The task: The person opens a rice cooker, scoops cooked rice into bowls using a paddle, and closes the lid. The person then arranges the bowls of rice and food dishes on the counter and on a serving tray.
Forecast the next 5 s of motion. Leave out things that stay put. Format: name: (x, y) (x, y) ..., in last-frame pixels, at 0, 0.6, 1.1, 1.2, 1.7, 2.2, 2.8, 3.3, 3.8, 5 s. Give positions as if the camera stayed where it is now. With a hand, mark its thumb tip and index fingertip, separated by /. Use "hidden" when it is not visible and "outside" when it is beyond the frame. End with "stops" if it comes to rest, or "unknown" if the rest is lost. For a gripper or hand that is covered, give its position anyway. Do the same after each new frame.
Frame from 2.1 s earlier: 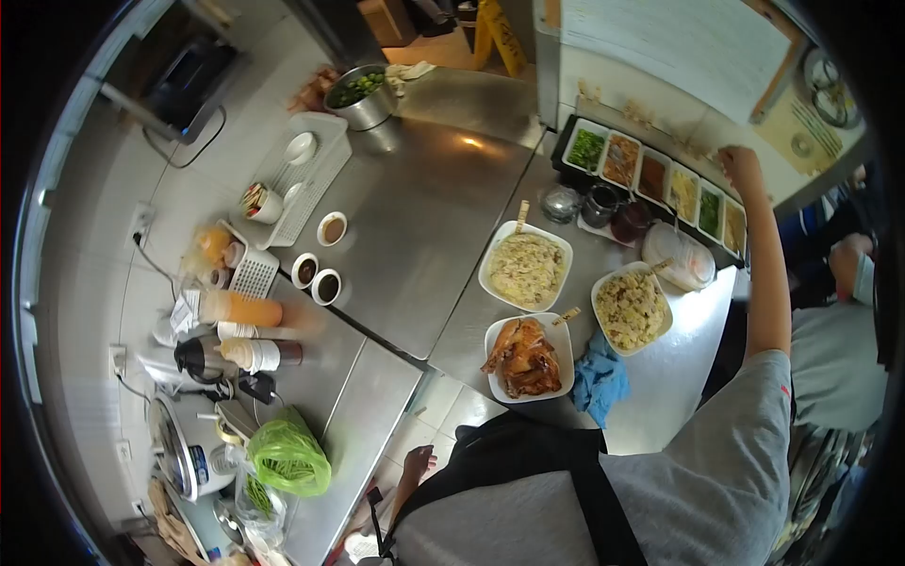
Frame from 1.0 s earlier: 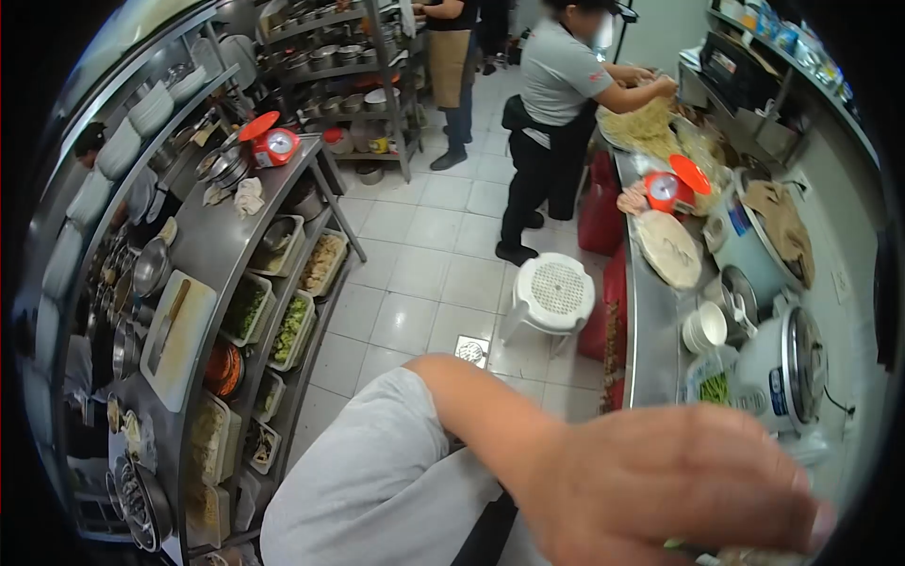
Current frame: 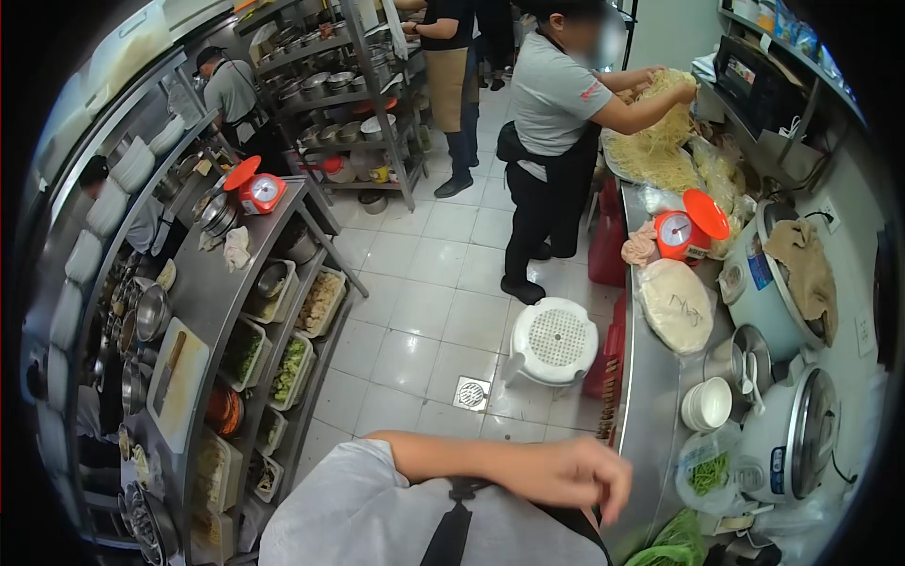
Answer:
steel rice cooker lid with white handle: (814, 432) (814, 432) (808, 434) (805, 436) (862, 354) (806, 277) stops
white plastic rice paddle: (745, 374) (745, 374) (745, 374) (745, 374) (745, 374) (745, 374) (745, 374) (767, 375) (770, 365) (785, 374)
long white rice paddle: (755, 382) (755, 382) (755, 382) (755, 382) (755, 382) (755, 382) (759, 369) (768, 370) (767, 364) (761, 390)
small white bowl: (711, 402) (711, 402) (711, 402) (711, 402) (711, 402) (711, 402) (706, 416) (729, 385) (725, 352) (678, 383)
left hand: (606, 503)/(602, 514) (666, 389)/(674, 393) (717, 367)/(721, 375) (727, 363)/(732, 372) (719, 309)/(721, 318) (685, 300)/(689, 306) (707, 394)/(714, 388) (731, 364)/(741, 366) (726, 336)/(723, 343) (688, 366)/(687, 368)
right hand: (554, 466)/(546, 470) (790, 385)/(786, 378) (832, 435)/(844, 431) (827, 433)/(838, 423) unknown

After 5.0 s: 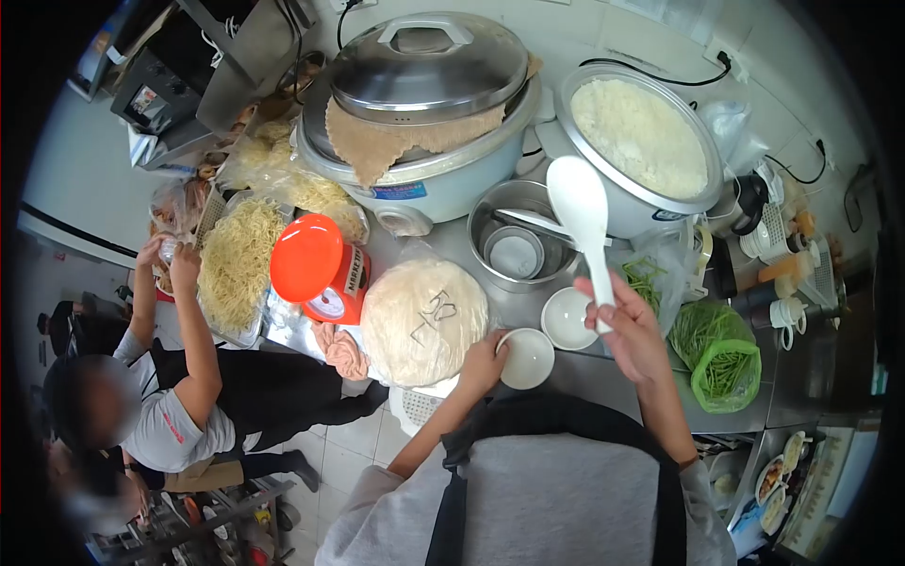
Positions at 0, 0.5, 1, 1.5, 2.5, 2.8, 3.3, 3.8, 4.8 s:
white plastic rice paddle: (584, 226) (524, 260) (539, 245) (695, 152) (603, 95) (601, 106) (608, 112) (613, 133) (680, 82)
small white bowl: (525, 358) (525, 351) (525, 351) (525, 351) (505, 335) (557, 126) (589, 65) (579, 67) (621, 90)
left hand: (507, 341)/(507, 333) (535, 297)/(528, 290) (492, 398)/(492, 402) (439, 483)/(437, 482) (494, 343)/(488, 327) (547, 142)/(545, 134) (563, 71)/(550, 63) (550, 77)/(536, 73) (594, 64)/(616, 81)
right hand: (602, 310)/(594, 265) (589, 302)/(574, 272) (572, 314)/(568, 276) (706, 193)/(690, 168) (630, 96)/(617, 86) (629, 111)/(621, 104) (631, 121)/(627, 117) (631, 136)/(633, 142) (695, 84)/(699, 96)

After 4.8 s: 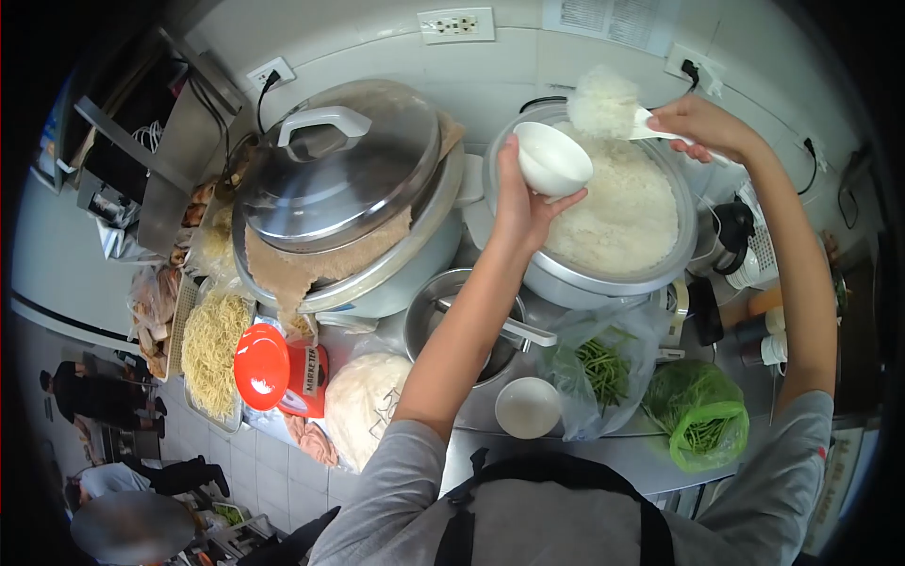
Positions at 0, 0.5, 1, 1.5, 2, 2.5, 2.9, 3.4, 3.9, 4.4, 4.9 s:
white plastic rice paddle: (632, 123) (588, 141) (564, 233) (572, 200) (572, 211) (569, 221) (568, 228) (602, 192) (589, 132) (645, 148) (621, 146)
small white bowl: (550, 158) (576, 147) (522, 122) (515, 147) (498, 146) (492, 148) (489, 148) (491, 160) (570, 140) (574, 147) (587, 161)
left hand: (508, 134)/(548, 141) (536, 122)/(580, 128) (470, 111)/(520, 103) (477, 143)/(479, 125) (459, 159)/(460, 132) (461, 164)/(452, 137) (459, 165)/(449, 139) (467, 164)/(448, 147) (556, 129)/(539, 118) (525, 128)/(561, 122) (551, 128)/(579, 131)
right hand: (651, 125)/(658, 139) (639, 147)/(621, 133) (605, 249)/(592, 230) (605, 207)/(602, 199) (594, 220)/(599, 224) (590, 233)/(599, 237) (587, 241)/(591, 245) (621, 189)/(621, 204) (623, 207)/(611, 155) (666, 175)/(669, 167) (663, 176)/(645, 140)

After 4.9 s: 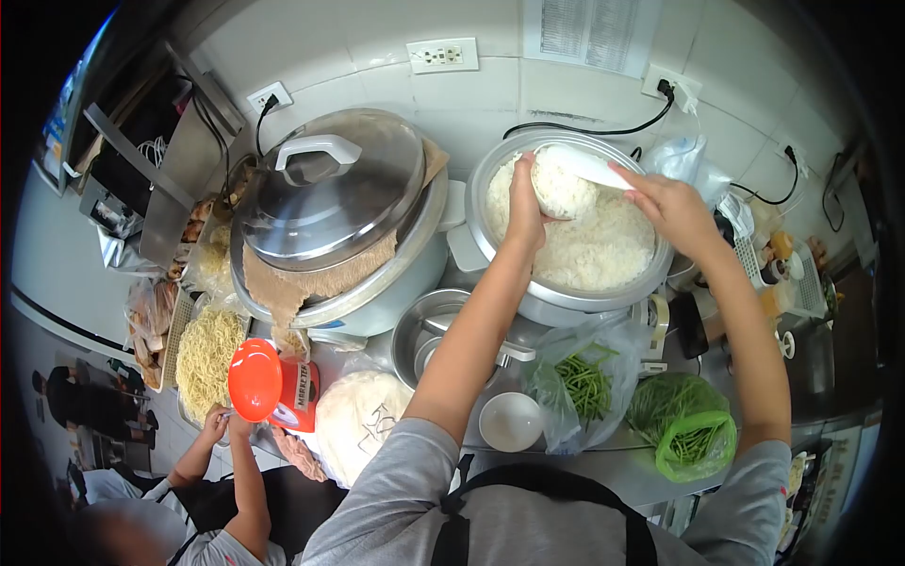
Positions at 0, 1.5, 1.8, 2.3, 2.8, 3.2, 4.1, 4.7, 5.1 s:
white plastic rice paddle: (591, 168) (607, 194) (567, 172) (581, 158) (597, 172) (675, 153) (631, 190) (615, 227) (604, 234)
small white bowl: (561, 184) (549, 171) (541, 169) (548, 172) (556, 175) (574, 298) (615, 459) (607, 458) (607, 458)
left hand: (526, 154)/(555, 156) (507, 161)/(533, 148) (524, 162)/(518, 142) (512, 162)/(526, 148) (512, 160)/(556, 154) (521, 266)/(578, 261) (599, 445)/(605, 425) (482, 423)/(472, 420) (481, 414)/(472, 406)
right hand: (632, 194)/(614, 161) (615, 212)/(612, 197) (565, 221)/(579, 187) (609, 201)/(602, 166) (636, 203)/(620, 180) (663, 195)/(638, 186) (649, 223)/(645, 206) (650, 244)/(636, 225) (634, 239)/(627, 229)

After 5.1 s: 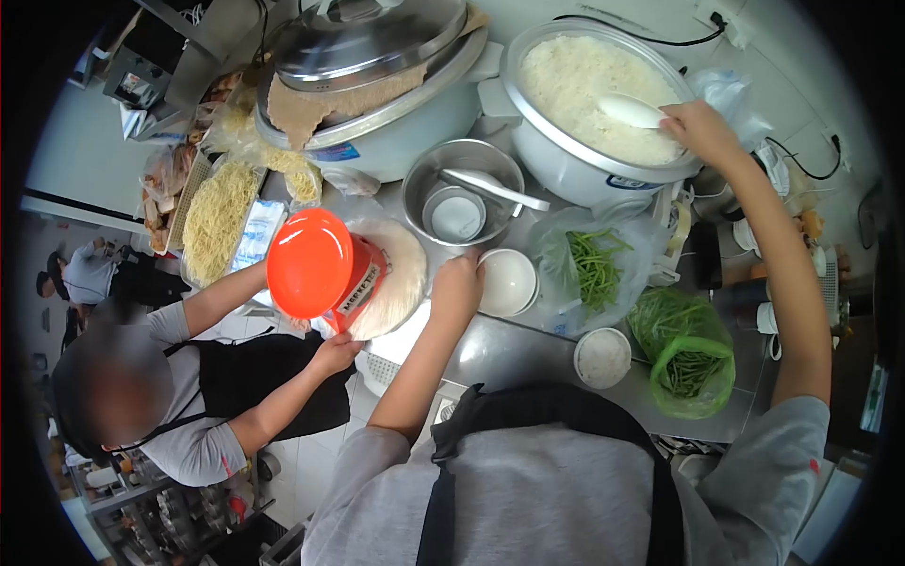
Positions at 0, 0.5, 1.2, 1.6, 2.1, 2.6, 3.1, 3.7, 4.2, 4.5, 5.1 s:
white plastic rice paddle: (636, 113) (643, 98) (625, 116) (603, 116) (612, 135) (648, 57) (601, 52) (654, 91) (625, 102) (647, 82) (623, 98)
small white bowl: (505, 282) (519, 103) (556, 33) (557, 32) (545, 31) (587, 57) (589, 58) (562, 37) (558, 36) stops
left hand: (482, 267)/(475, 258) (498, 101)/(510, 95) (553, 32)/(557, 27) (554, 33)/(536, 24) (520, 18)/(514, 16) (557, 30)/(582, 40) (549, 25)/(592, 41) (519, 16)/(553, 21) (513, 14)/(546, 22) (513, 15)/(549, 23) (509, 18)/(542, 20)
right hand: (665, 123)/(660, 116) (676, 104)/(661, 89) (658, 132)/(648, 122) (635, 128)/(627, 121) (624, 126)/(626, 137) (667, 49)/(676, 64) (626, 49)/(617, 36) (681, 96)/(682, 96) (652, 99)/(651, 100) (672, 85)/(671, 85) (648, 102)/(651, 104)

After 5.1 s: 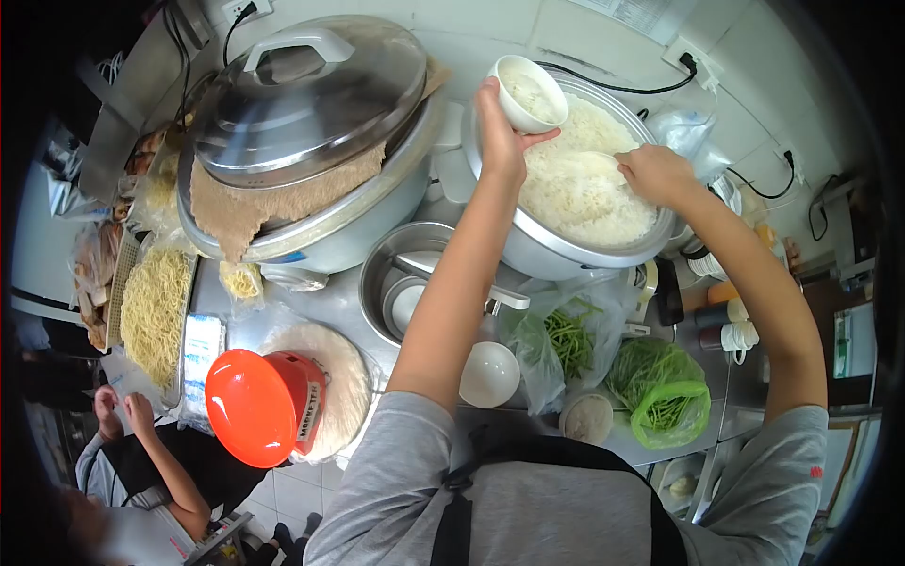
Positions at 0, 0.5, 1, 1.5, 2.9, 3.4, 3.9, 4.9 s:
white plastic rice paddle: (598, 166) (580, 195) (576, 209) (593, 103) (576, 113) (586, 102) (594, 178) (623, 155)
small white bowl: (529, 95) (524, 93) (515, 88) (522, 99) (545, 119) (549, 114) (544, 104) (539, 102)
left hand: (487, 80)/(516, 77) (490, 80)/(499, 76) (487, 79)/(479, 70) (507, 81)/(493, 77) (515, 86)/(545, 98) (512, 83)/(554, 99) (497, 76)/(538, 84) (498, 76)/(529, 81)
right hand: (627, 170)/(627, 170) (623, 215)/(607, 196) (590, 203)/(585, 208) (615, 113)/(604, 96) (629, 145)/(603, 116) (636, 145)/(616, 109) (628, 178)/(621, 174) (637, 158)/(636, 170)

